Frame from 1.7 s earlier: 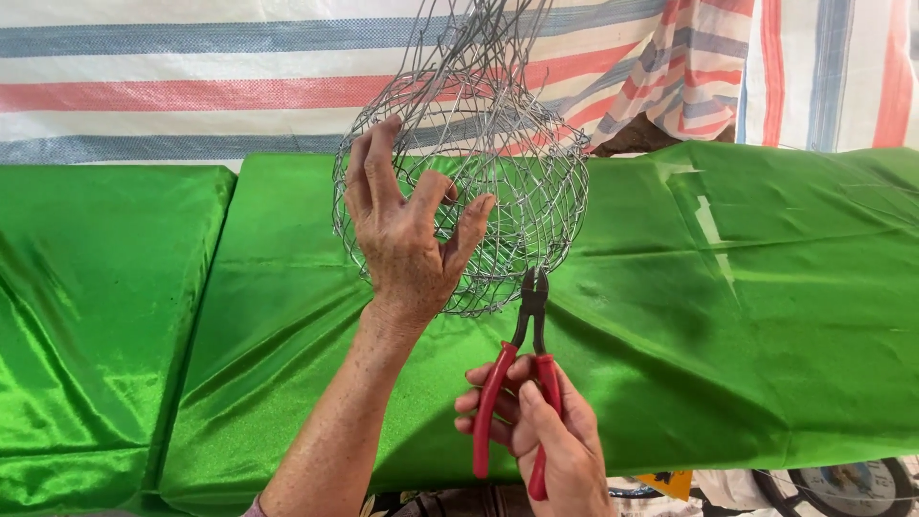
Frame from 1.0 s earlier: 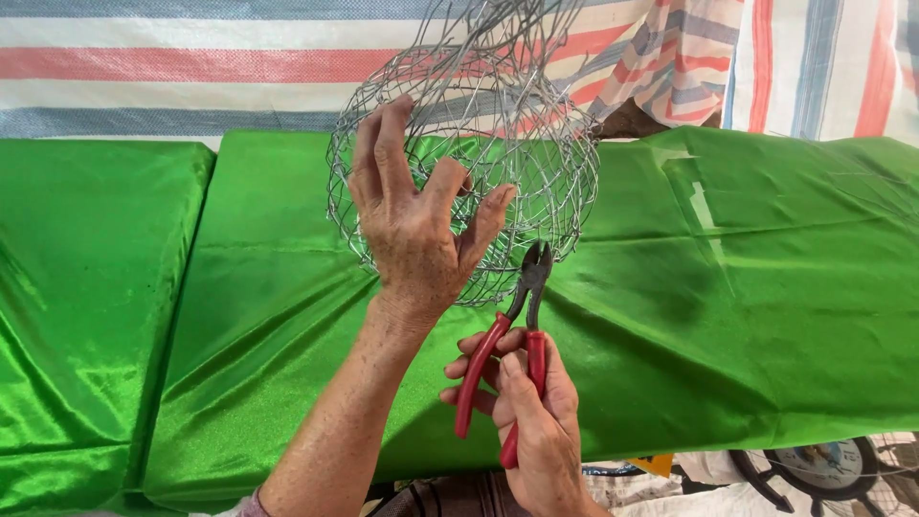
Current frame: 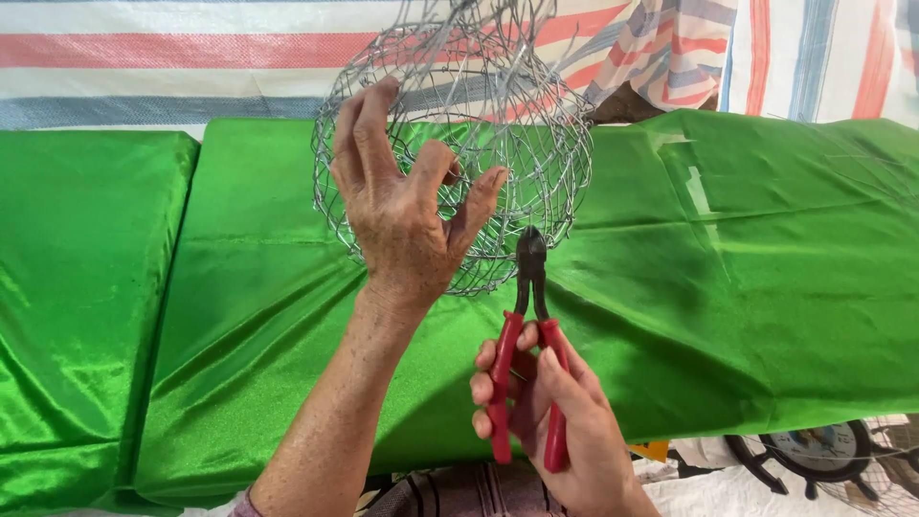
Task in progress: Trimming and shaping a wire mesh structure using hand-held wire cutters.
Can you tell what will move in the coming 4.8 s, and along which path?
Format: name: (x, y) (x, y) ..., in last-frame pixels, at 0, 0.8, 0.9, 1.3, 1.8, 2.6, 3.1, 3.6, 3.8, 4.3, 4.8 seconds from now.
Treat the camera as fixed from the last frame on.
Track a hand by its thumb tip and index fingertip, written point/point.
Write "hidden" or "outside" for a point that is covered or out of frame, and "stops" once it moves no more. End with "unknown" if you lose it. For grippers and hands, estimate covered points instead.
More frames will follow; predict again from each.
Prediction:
red-handled wire cutters: (530, 333) (529, 349) (531, 348) (526, 346) (526, 349) (521, 342) (523, 337) (522, 336) (525, 337) (535, 340) (536, 365)
right hand: (538, 355)/(520, 351) (536, 370)/(515, 360) (536, 367)/(516, 359) (532, 371)/(512, 363) (535, 372)/(512, 362) (530, 362)/(506, 355) (532, 356)/(505, 352) (531, 356)/(505, 351) (533, 353)/(509, 351) (546, 351)/(528, 354) (551, 388)/(525, 386)

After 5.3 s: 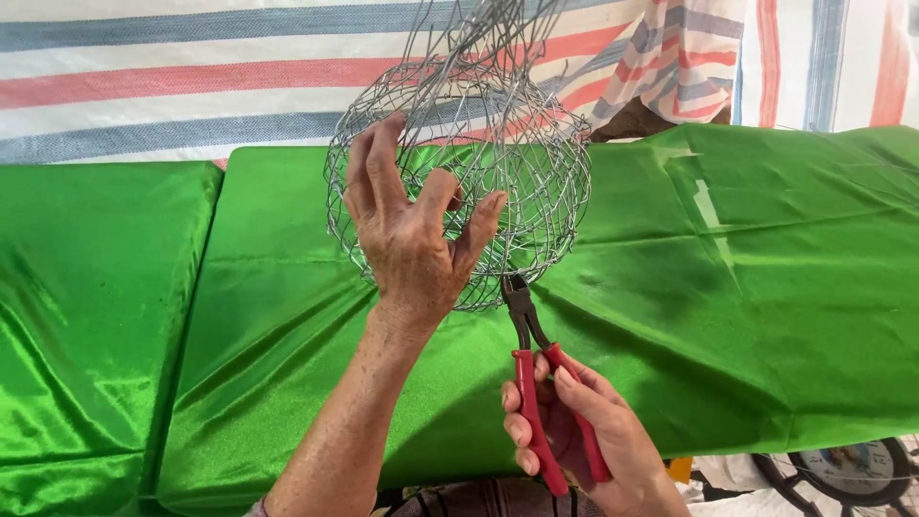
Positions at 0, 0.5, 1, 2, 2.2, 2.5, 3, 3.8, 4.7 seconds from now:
round wire mesh basket: (459, 178) (461, 182) (457, 181) (456, 180) (453, 174) (444, 161) (383, 155) (276, 80) (477, 176)
red-handled wire cutters: (540, 368) (546, 367) (572, 382) (610, 213) (615, 225) (610, 239) (584, 248) (403, 208) (655, 288)
left hand: (494, 186)/(452, 198) (492, 192)/(451, 197) (458, 173)/(459, 169) (369, 85)/(372, 131) (361, 65)/(356, 120) (321, 76)/(327, 130) (232, 100)/(241, 161) outside/(37, 76) (375, 123)/(387, 179)
right hand: (554, 373)/(541, 380) (547, 378)/(537, 383) (582, 400)/(551, 388) (606, 219)/(603, 214) (611, 225)/(606, 218) (604, 236)/(598, 235) (579, 256)/(574, 249) (400, 209)/(407, 206) (656, 310)/(640, 304)

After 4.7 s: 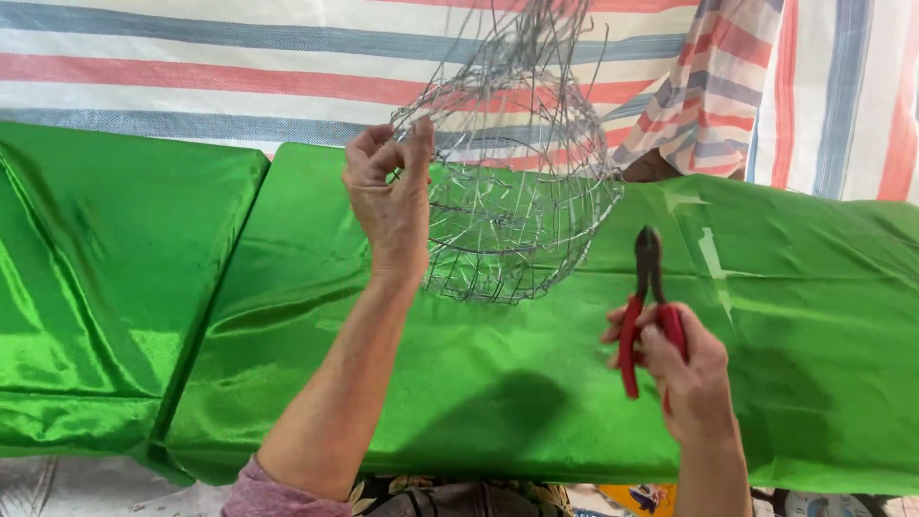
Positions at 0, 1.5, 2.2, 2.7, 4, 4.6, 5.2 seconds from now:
red-handled wire cutters: (649, 310) (515, 326) (495, 344) (518, 357) (508, 375) (488, 364) (473, 360)
left hand: (423, 127)/(424, 178) (439, 180)/(413, 146) (441, 161)/(418, 120) (498, 152)/(458, 89) (498, 215)/(457, 135) (509, 245)/(463, 201) (507, 244)/(461, 203)
right hand: (648, 330)/(634, 324) (529, 338)/(505, 339) (507, 357)/(483, 355) (523, 377)/(505, 370) (512, 391)/(494, 384) (497, 375)/(477, 373) (479, 366)/(462, 363)

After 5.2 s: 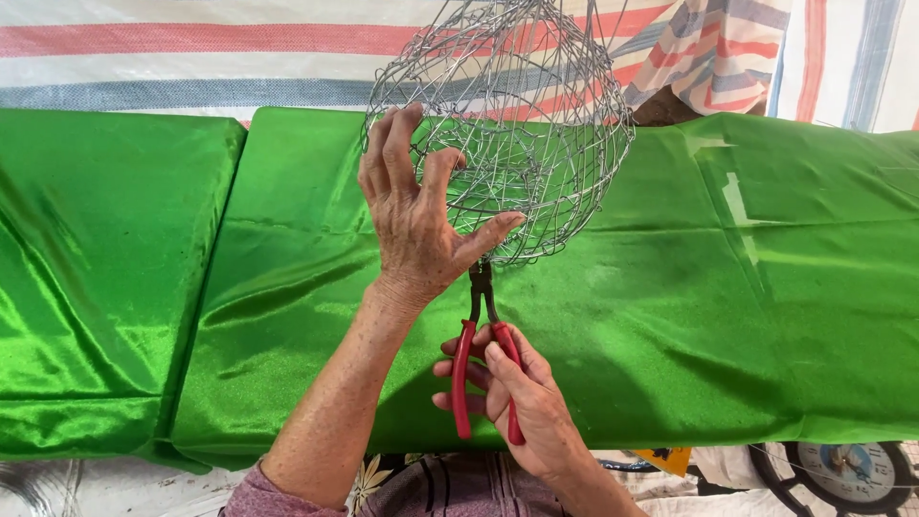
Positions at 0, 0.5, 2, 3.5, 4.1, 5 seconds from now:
red-handled wire cutters: (484, 339) (489, 337) (496, 338) (503, 333) stops
right hand: (490, 346)/(472, 343) (485, 349)/(476, 337) (494, 357)/(477, 332) (505, 347)/(481, 327) (511, 351)/(478, 324) (498, 348)/(481, 323)

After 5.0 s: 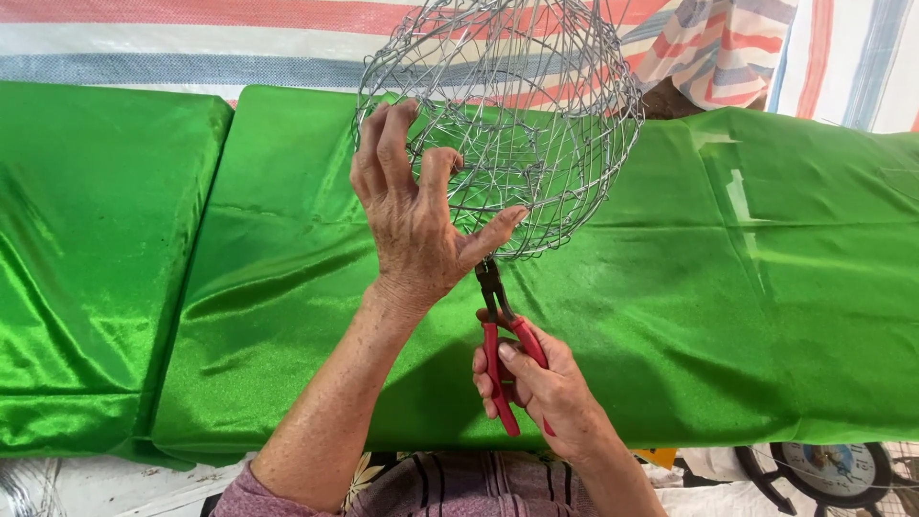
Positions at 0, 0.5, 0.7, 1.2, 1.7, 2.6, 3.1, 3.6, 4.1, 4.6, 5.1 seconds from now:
red-handled wire cutters: (503, 333) (504, 345) (508, 367) (504, 361) (517, 344) (526, 332) (524, 333) (526, 333) (508, 338) (490, 337) (467, 345)
left hand: (518, 208)/(458, 169) (521, 204)/(461, 146) (476, 232)/(418, 168) (506, 383)/(519, 349) (512, 358)/(507, 398) (529, 357)/(560, 364) (545, 368)/(554, 361) (533, 366)/(545, 366) (524, 367)/(526, 389) (506, 373)/(519, 340) (479, 385)/(494, 345)
right hand: (497, 349)/(479, 322) (507, 358)/(497, 349) (505, 385)/(496, 384) (508, 387)/(492, 367) (526, 359)/(499, 342) (533, 341)/(508, 325) (532, 346)/(509, 333) (536, 341)/(515, 325) (677, 118)/(714, 70) (613, 38)/(596, 14) (580, 17)/(581, 29)

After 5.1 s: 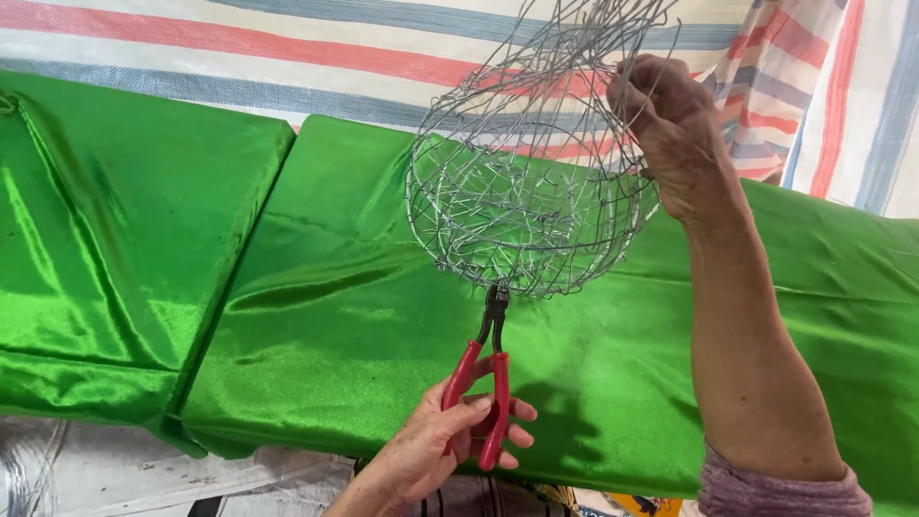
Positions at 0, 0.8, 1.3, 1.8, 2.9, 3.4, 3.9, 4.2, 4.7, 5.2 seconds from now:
round wire mesh basket: (528, 172) (578, 191) (580, 189) (579, 192) (578, 192) (575, 186) (590, 190) stops
red-handled wire cutters: (484, 362) (478, 356) (474, 354) (485, 354) (489, 345) (485, 344) (492, 347) (498, 349) (508, 346) (509, 348)
left hand: (492, 400)/(508, 366) (476, 393)/(502, 358) (469, 386)/(496, 351) (487, 389)/(513, 351) (497, 373)/(505, 349) (489, 366)/(494, 338) (477, 360)/(515, 348) (483, 363)/(510, 352) (495, 369)/(519, 351) (453, 326)/(464, 304)
right hand: (614, 90)/(613, 99) (706, 133)/(701, 145) (706, 128)/(701, 144) (702, 129)/(696, 145) (703, 130)/(694, 153) (697, 129)/(691, 143) (707, 169)/(745, 139) (540, 398)/(528, 409) (532, 382)/(517, 371) (522, 375)/(507, 389)

